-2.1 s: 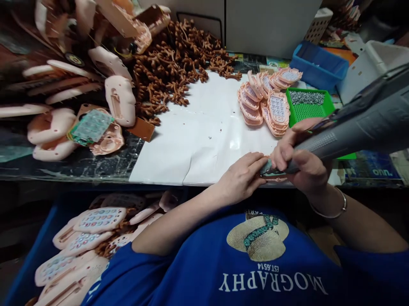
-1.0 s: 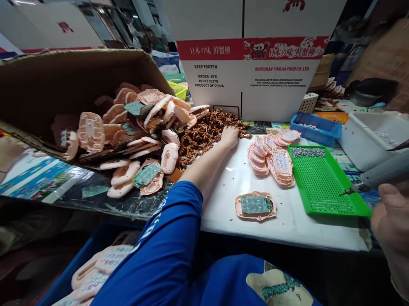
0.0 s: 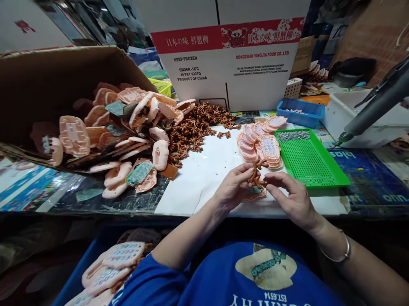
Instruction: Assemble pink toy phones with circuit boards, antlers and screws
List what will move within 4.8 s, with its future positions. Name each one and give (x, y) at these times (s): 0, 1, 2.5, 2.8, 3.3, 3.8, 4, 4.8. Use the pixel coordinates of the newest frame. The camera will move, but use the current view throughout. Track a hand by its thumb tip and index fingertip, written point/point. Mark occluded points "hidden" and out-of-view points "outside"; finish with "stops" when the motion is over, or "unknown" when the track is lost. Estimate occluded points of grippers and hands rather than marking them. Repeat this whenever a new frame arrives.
pink phone back shell with circuit board: (254, 192) (258, 188) (255, 189) (255, 189) (247, 183) (256, 165) (245, 165) (244, 170)
brown plastic antler: (259, 166) (265, 177) hidden hidden (258, 170) (252, 148) hidden hidden
brown plastic antler: (258, 180) (268, 190) (265, 195) (265, 195) (264, 184) (253, 155) hidden hidden
pink phone keypad front shell: (270, 148) (270, 148) (270, 148) (270, 148) (270, 148) (270, 148) (269, 145) (270, 139)
left hand: (256, 169)/(256, 169) (260, 197)/(263, 187) (259, 198)/(258, 177) (260, 198)/(260, 177) (254, 192)/(246, 167) (259, 169)/(259, 155) (252, 164)/(250, 152) (254, 166)/(252, 157)
right hand: (268, 186)/(265, 178) (269, 190)/(270, 192) (262, 182)/(258, 178) (260, 182)/(260, 184) (272, 184)/(266, 174) (254, 183)/(258, 153) (262, 156)/(272, 134) (264, 144)/(276, 131)

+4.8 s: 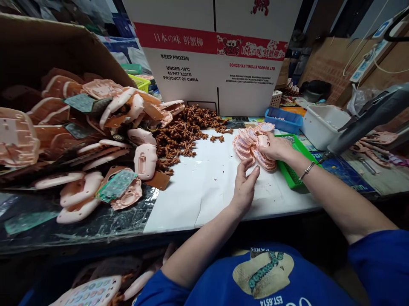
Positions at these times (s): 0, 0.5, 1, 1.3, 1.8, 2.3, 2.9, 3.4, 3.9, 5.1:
gray electric screwdriver: (369, 119) (369, 119) (369, 119) (369, 119) (369, 119) (369, 119) (369, 119) (353, 106) (363, 121) (373, 124)
pink phone back shell with circuit board: (248, 173) (250, 171) (249, 168) (258, 172) (266, 177) (270, 179) (278, 188) (276, 222) (283, 199) (286, 193)
brown plastic antler: hidden hidden hidden (255, 155) (260, 162) (257, 179) (265, 187) (263, 189) (274, 174) (277, 169)
brown plastic antler: hidden hidden hidden hidden (264, 157) (268, 164) (281, 177) (281, 193) (289, 177) (290, 171)
pink phone keypad front shell: (263, 143) (262, 146) (262, 146) (267, 168) (275, 173) (275, 182) (280, 191) hidden hidden hidden
left hand: (259, 168)/(254, 160) (258, 168)/(253, 160) (256, 165)/(252, 159) (266, 169)/(263, 158) (274, 181)/(267, 162) (278, 187)/(273, 169) (278, 195)/(275, 180) (273, 206)/(276, 205) (291, 195)/(287, 189) (293, 181)/(285, 178)
right hand: (259, 148)/(267, 136) (257, 151)/(263, 143) (257, 152)/(261, 137) (265, 180)/(262, 157) (270, 189)/(270, 161) (270, 193)/(276, 171) (290, 177)/(288, 178) (342, 121)/(344, 110) (327, 137)/(328, 133) (339, 136)/(336, 132)

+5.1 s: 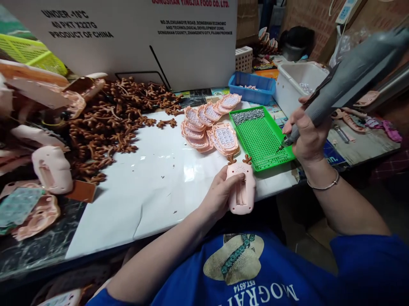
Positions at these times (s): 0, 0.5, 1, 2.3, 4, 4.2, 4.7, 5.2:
gray electric screwdriver: (342, 85) (317, 116) (320, 124) (332, 93) hidden (341, 86) (335, 98) (322, 121)
pink phone back shell with circuit board: (241, 187) (242, 189) (241, 190) (242, 193) (242, 200) (237, 219) (236, 195) (228, 177)
brown plastic antler: (231, 159) (232, 160) (233, 160) (232, 165) (234, 170) (235, 182) (225, 164) (207, 159)
brown plastic antler: (247, 159) (248, 161) hidden (247, 164) hidden (252, 186) (244, 163) (221, 151)
left hand: (247, 173)/(243, 168) (250, 174)/(243, 167) (249, 175)/(244, 167) (243, 180)/(239, 170) (245, 185)/(244, 176) (244, 203)/(245, 197) (240, 196)/(245, 182) (233, 178)/(228, 163)
right hand: (297, 109)/(298, 102) (268, 143)/(272, 118) (252, 161)/(254, 146) (286, 119)/(295, 110) unknown

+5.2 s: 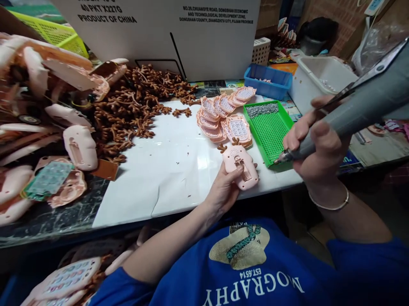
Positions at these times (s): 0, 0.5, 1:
gray electric screwdriver: (361, 106) (339, 133) (368, 87)
right hand: (313, 125)/(318, 105) (258, 171)/(262, 153) (308, 114)/(320, 101)

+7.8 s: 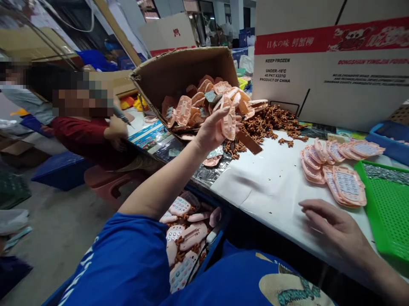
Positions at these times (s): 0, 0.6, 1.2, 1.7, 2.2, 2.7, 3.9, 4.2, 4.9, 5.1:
pink phone back shell: (228, 119) (286, 170) (272, 184) (289, 200) (292, 199) (295, 201) (299, 199) (297, 200) (303, 205) (301, 204)
green and brown circuit board: (249, 142) (309, 198) (278, 217) (285, 234) (286, 230) (282, 222) (292, 215) (309, 212) (338, 213) (338, 213)
small round black speaker: hidden (297, 209) hidden hidden (316, 220) (304, 203) (309, 204) (308, 204) (307, 204) (305, 204)
left hand: (228, 108)/(235, 110) (284, 165)/(297, 159) (279, 182)/(277, 174) (299, 187)/(296, 186) (295, 245)/(294, 211) (289, 217)/(288, 196) (298, 200)/(289, 187) (306, 200)/(293, 186) (306, 203)/(311, 196) (309, 206)/(304, 205)
right hand: (306, 212)/(300, 207) (319, 208)/(312, 195) (299, 216)/(294, 209) (312, 216)/(316, 219) (322, 220)/(315, 218) (306, 202)/(303, 202) (307, 226)/(297, 212) (307, 222)/(320, 194) (341, 217)/(349, 201) (343, 217)/(351, 200)

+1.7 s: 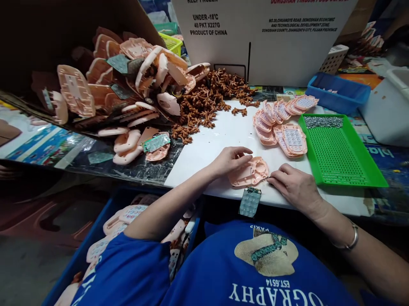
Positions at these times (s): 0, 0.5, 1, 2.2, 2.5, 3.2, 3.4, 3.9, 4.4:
pink phone back shell: (249, 172) (250, 170) (252, 171) (253, 169) (251, 170) (258, 173) stops
green and brown circuit board: (250, 202) (251, 199) (244, 195) (251, 185) (264, 177) (288, 170) (288, 169) (279, 180) (283, 176)
small round black speaker: hidden (271, 182) (262, 169) (262, 171) stops
left hand: (254, 157)/(253, 156) (259, 209)/(254, 181) (247, 189)/(244, 169) (251, 170)/(245, 160) (257, 169)/(248, 158) (261, 170)/(265, 162) (265, 171)/(262, 171) (263, 174)/(259, 175) (262, 175)/(260, 175)
right hand: (269, 179)/(274, 180) (275, 181)/(270, 180) (263, 168)/(262, 169) (264, 191)/(252, 183) (263, 187)/(270, 158) (289, 172)/(295, 156) (291, 172)/(295, 155) (288, 186)/(277, 176) (279, 181)/(279, 173)

